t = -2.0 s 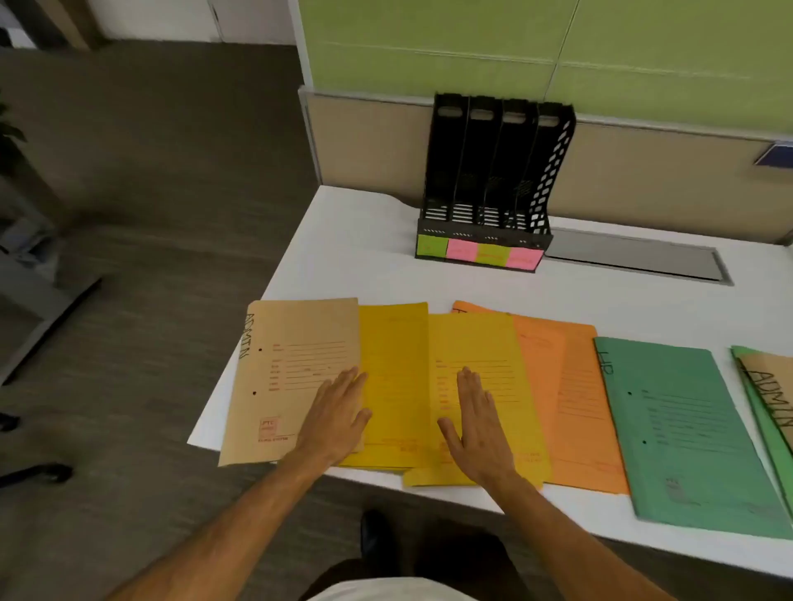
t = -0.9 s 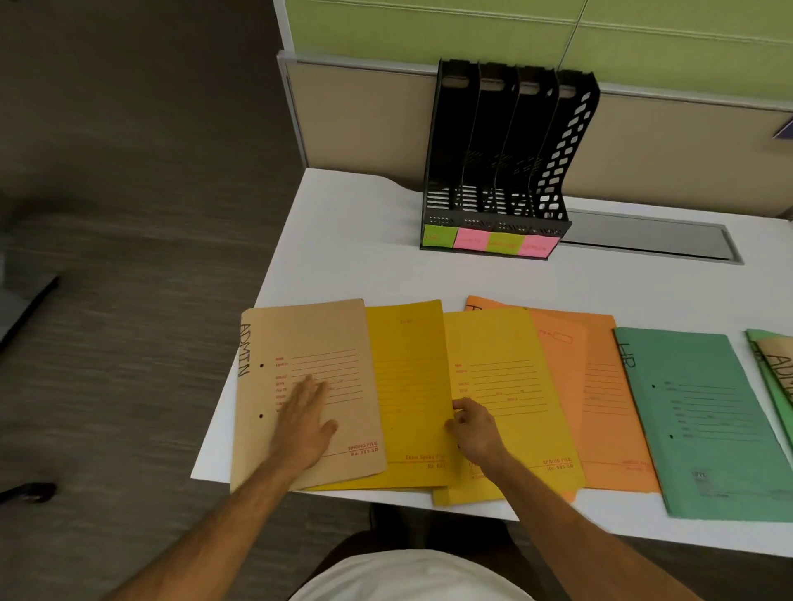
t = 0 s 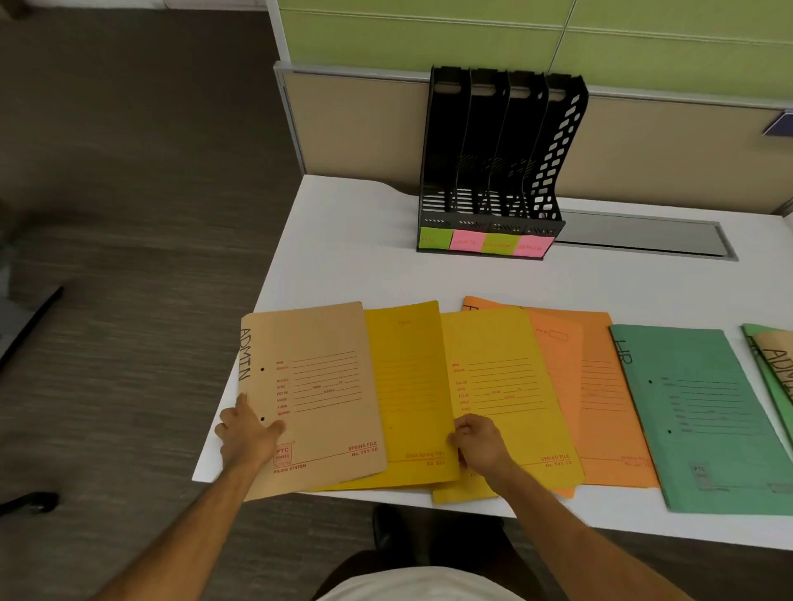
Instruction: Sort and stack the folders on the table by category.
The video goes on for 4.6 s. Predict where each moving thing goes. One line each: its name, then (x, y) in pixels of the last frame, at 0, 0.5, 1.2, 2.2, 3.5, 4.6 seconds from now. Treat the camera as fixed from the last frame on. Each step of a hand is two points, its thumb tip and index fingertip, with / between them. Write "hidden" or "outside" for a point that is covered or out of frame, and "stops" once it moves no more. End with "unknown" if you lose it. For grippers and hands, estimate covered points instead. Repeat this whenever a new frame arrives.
dark yellow SPORTS folder: (406, 394) (449, 402) (485, 405) stops
bright green HR folder: (768, 378) (768, 378) (768, 378) (768, 378) outside (771, 400)
left hand: (284, 427)/(247, 401) (295, 433)/(262, 403) (309, 429)/(277, 391) (592, 453)/(575, 399) (674, 483)/(675, 432) (767, 450)/(763, 427)
right hand: (455, 440)/(453, 439) (523, 442)/(513, 438) (560, 451)/(573, 432) (720, 492)/(738, 461) outside outside/(776, 471)

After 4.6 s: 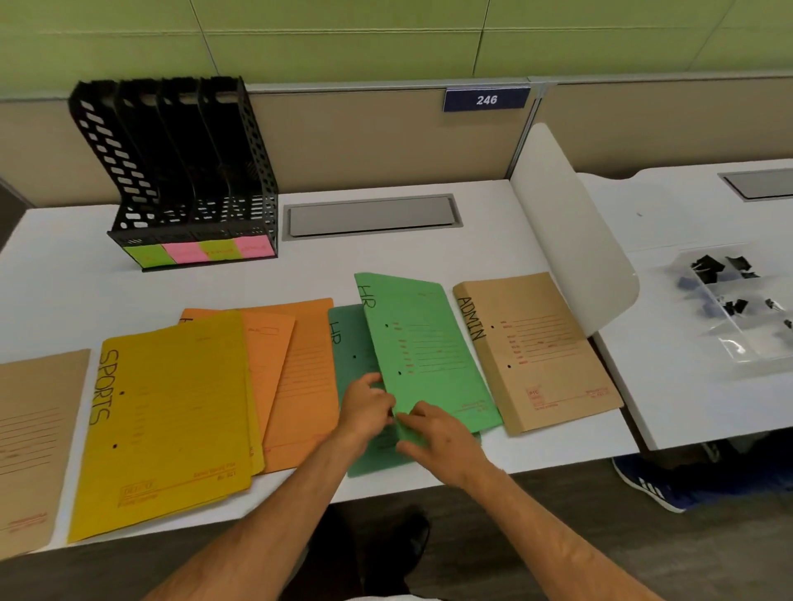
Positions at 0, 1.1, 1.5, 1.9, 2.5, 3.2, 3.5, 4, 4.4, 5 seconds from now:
tan ADMIN folder: (31, 449) (31, 449) (31, 449) (31, 449) (43, 448) (23, 438) outside (156, 378) (274, 341) (395, 312)
bright green HR folder: (425, 353) (410, 379) (428, 374) stops
left hand: (393, 402)/(393, 382) (320, 437)/(309, 406) (190, 452)/(182, 419) (54, 478)/(53, 442) outside outside outside (26, 487)/(20, 475) (188, 428)/(189, 412) (329, 360)/(322, 350)
right hand: (403, 438)/(399, 419) (369, 446)/(373, 400) (216, 464)/(225, 413) (83, 490)/(100, 435) (34, 522)/(32, 476) (25, 505)/(53, 461) (57, 477)/(78, 435) (223, 455)/(226, 441) (311, 435)/(315, 420) (397, 395)/(404, 378)

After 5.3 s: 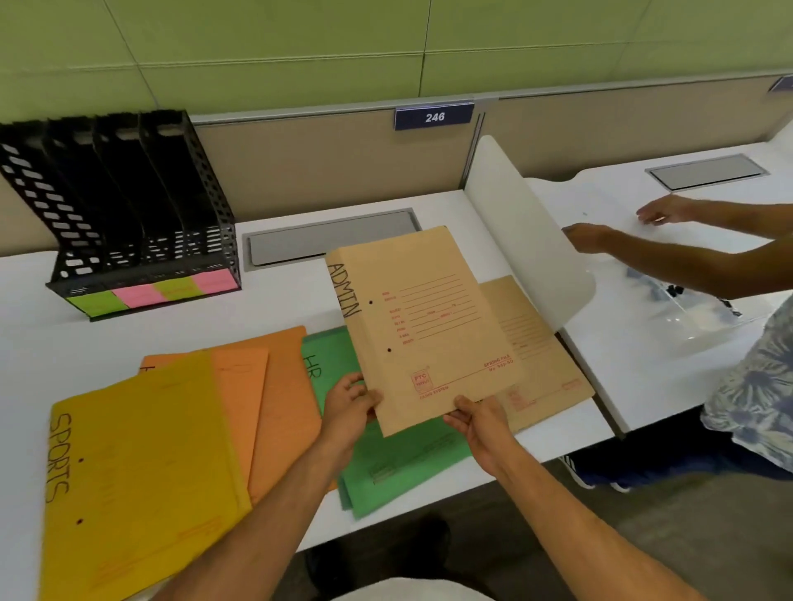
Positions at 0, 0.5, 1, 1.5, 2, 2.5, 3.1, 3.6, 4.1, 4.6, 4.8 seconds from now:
tan ADMIN folder: (424, 325) (493, 348) (500, 351) (501, 341) (499, 329) stops
bright green HR folder: (390, 452) (390, 452) (390, 452) (390, 452) (389, 402) (384, 405) (391, 415) (364, 420) (266, 440) (153, 438) (94, 442)
dark green HR folder: (343, 489) (343, 489) (343, 489) (343, 489) (323, 417) (321, 413) (362, 331) (288, 416) (168, 422) (38, 439) outside
left hand: (382, 396)/(375, 378) (473, 402)/(463, 381) (433, 412)/(425, 391) (348, 440)/(342, 429) (345, 446)/(333, 426) (346, 448)/(331, 421) (337, 445)/(330, 428) (299, 446)/(293, 436) (183, 474)/(163, 467) (48, 481)/(31, 480) outside
right hand: (458, 403)/(460, 386) (526, 412)/(538, 384) (538, 416)/(539, 402) (470, 421)/(467, 435) (469, 406)/(460, 382) (439, 420)/(444, 394) (451, 429)/(450, 419) (425, 427)/(422, 434) (334, 453)/(335, 445) (226, 436)/(217, 434) (168, 434)/(159, 426)

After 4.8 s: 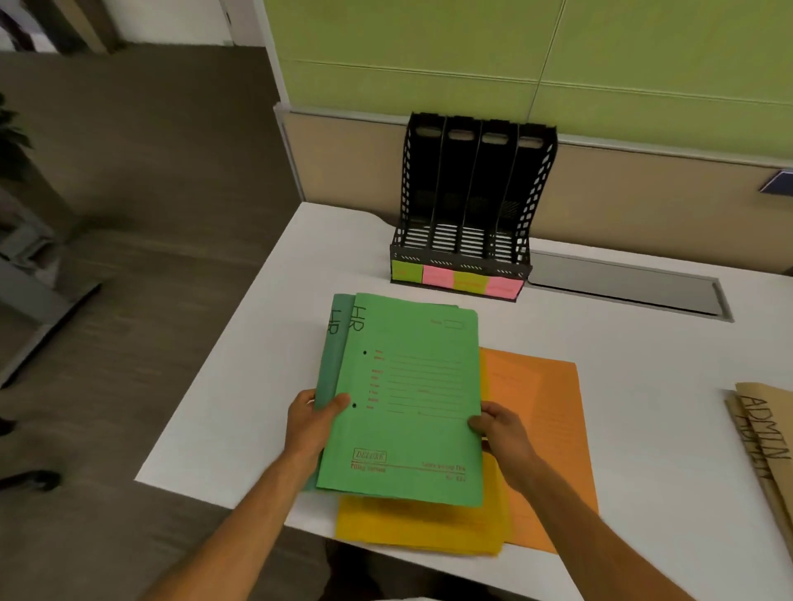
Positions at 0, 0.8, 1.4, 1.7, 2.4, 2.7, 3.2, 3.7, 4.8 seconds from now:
dark yellow SPORTS folder: (415, 523) (415, 523) (415, 523) (415, 523) (426, 443) (428, 444) (430, 440) (419, 431) (391, 422)
yellow SPORTS folder: (506, 476) (506, 476) (506, 476) (506, 476) (505, 502) (515, 513) (517, 516) (513, 509) (589, 407)
bright green HR folder: (409, 395) (276, 385) (291, 387) (282, 384) stops
dark green HR folder: (332, 359) (218, 352) (239, 353) (231, 376) stops
left hand: (344, 395)/(328, 391) (222, 383)/(215, 379) (244, 398)/(232, 384) (293, 412)/(286, 382) (374, 459)/(357, 437) (374, 446)/(369, 435) (374, 442)/(365, 422) (357, 434)/(354, 411) (338, 428)/(332, 402)
right hand: (470, 420)/(462, 409) (315, 410)/(315, 395) (340, 415)/(338, 402) (399, 430)/(402, 412) (504, 476)/(516, 462) (501, 475)/(504, 472) (507, 464)/(501, 470) (513, 465)/(503, 466) (667, 472)/(669, 450)

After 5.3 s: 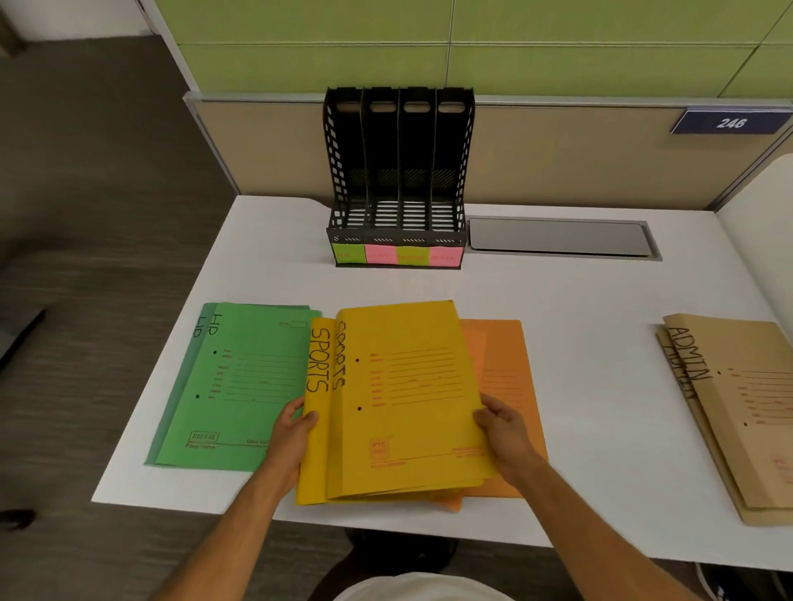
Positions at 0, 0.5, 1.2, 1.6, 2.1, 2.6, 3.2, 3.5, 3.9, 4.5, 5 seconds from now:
dark yellow SPORTS folder: (317, 415) (367, 499) (285, 495) (289, 492) (290, 498) (304, 502) (355, 498) (394, 498) (424, 491) (427, 503) (424, 504)
yellow SPORTS folder: (406, 397) (369, 399) (302, 391) (306, 393) (308, 398) (323, 402) (367, 395) (399, 394) (409, 391) (409, 403) (414, 404)
orange FINANCE folder: (475, 353) (475, 353) (423, 387) (463, 402) (461, 405) (480, 400) (558, 403) (576, 402) (584, 390) stops
darker orange folder: (511, 378) (511, 378) (511, 378) (505, 413) (499, 451) (494, 486) (584, 491) (609, 492) (602, 494) stops
left hand: (315, 415)/(309, 397) (320, 419)/(308, 395) (248, 408)/(243, 382) (254, 408)/(250, 383) (255, 414)/(251, 389) (268, 416)/(263, 389) (317, 412)/(308, 385) (351, 412)/(341, 387) (365, 411)/(357, 391) (372, 444)/(353, 398) (349, 428)/(328, 392)
right hand: (477, 418)/(468, 400) (462, 418)/(462, 407) (474, 402)/(483, 391) (520, 417)/(527, 404) (432, 426)/(453, 408) (419, 447)/(447, 409) (495, 442)/(518, 403) (517, 441)/(540, 406) (488, 422)/(490, 417) (479, 463)/(476, 434) (465, 443)/(468, 410)

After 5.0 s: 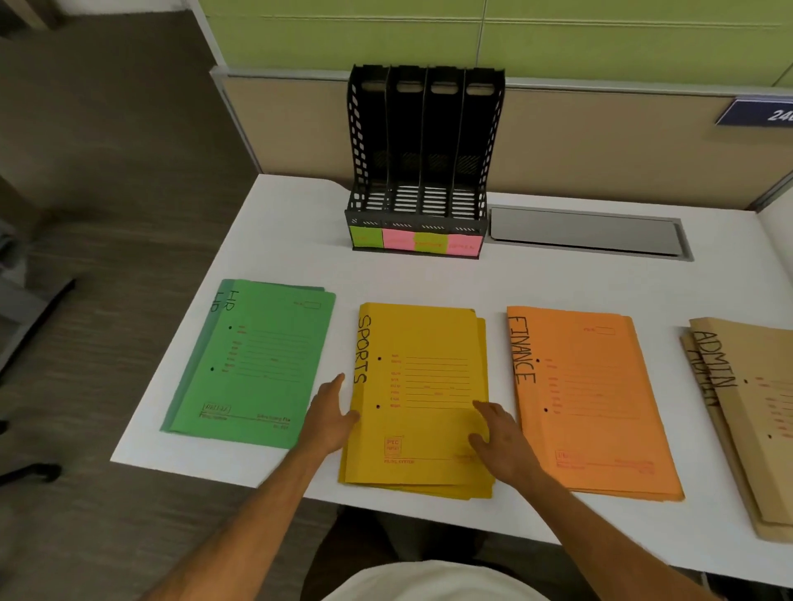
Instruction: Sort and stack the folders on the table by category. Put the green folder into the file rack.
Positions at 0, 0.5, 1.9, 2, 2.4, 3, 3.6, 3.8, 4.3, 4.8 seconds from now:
bright green HR folder: (260, 362) (260, 362) (301, 326) (317, 318) (357, 298) (449, 204) (442, 104) (411, 69) (375, 108) (381, 141)
left hand: (357, 411)/(338, 374) (264, 399)/(252, 360) (216, 344)/(222, 321) (229, 335)/(234, 312) (264, 299)/(269, 271) (335, 205)/(337, 196) (348, 209)/(359, 198) (348, 209)/(353, 199) (352, 208)/(359, 202) (350, 204)/(355, 208)
right hand: (472, 433)/(477, 401) (339, 421)/(353, 381) (324, 366)/(339, 340) (336, 339)/(347, 320) (352, 296)/(349, 291) (411, 231)/(405, 231) (403, 130)/(398, 142) (375, 113)/(373, 115) (348, 152)/(357, 129) (348, 185)/(360, 178)

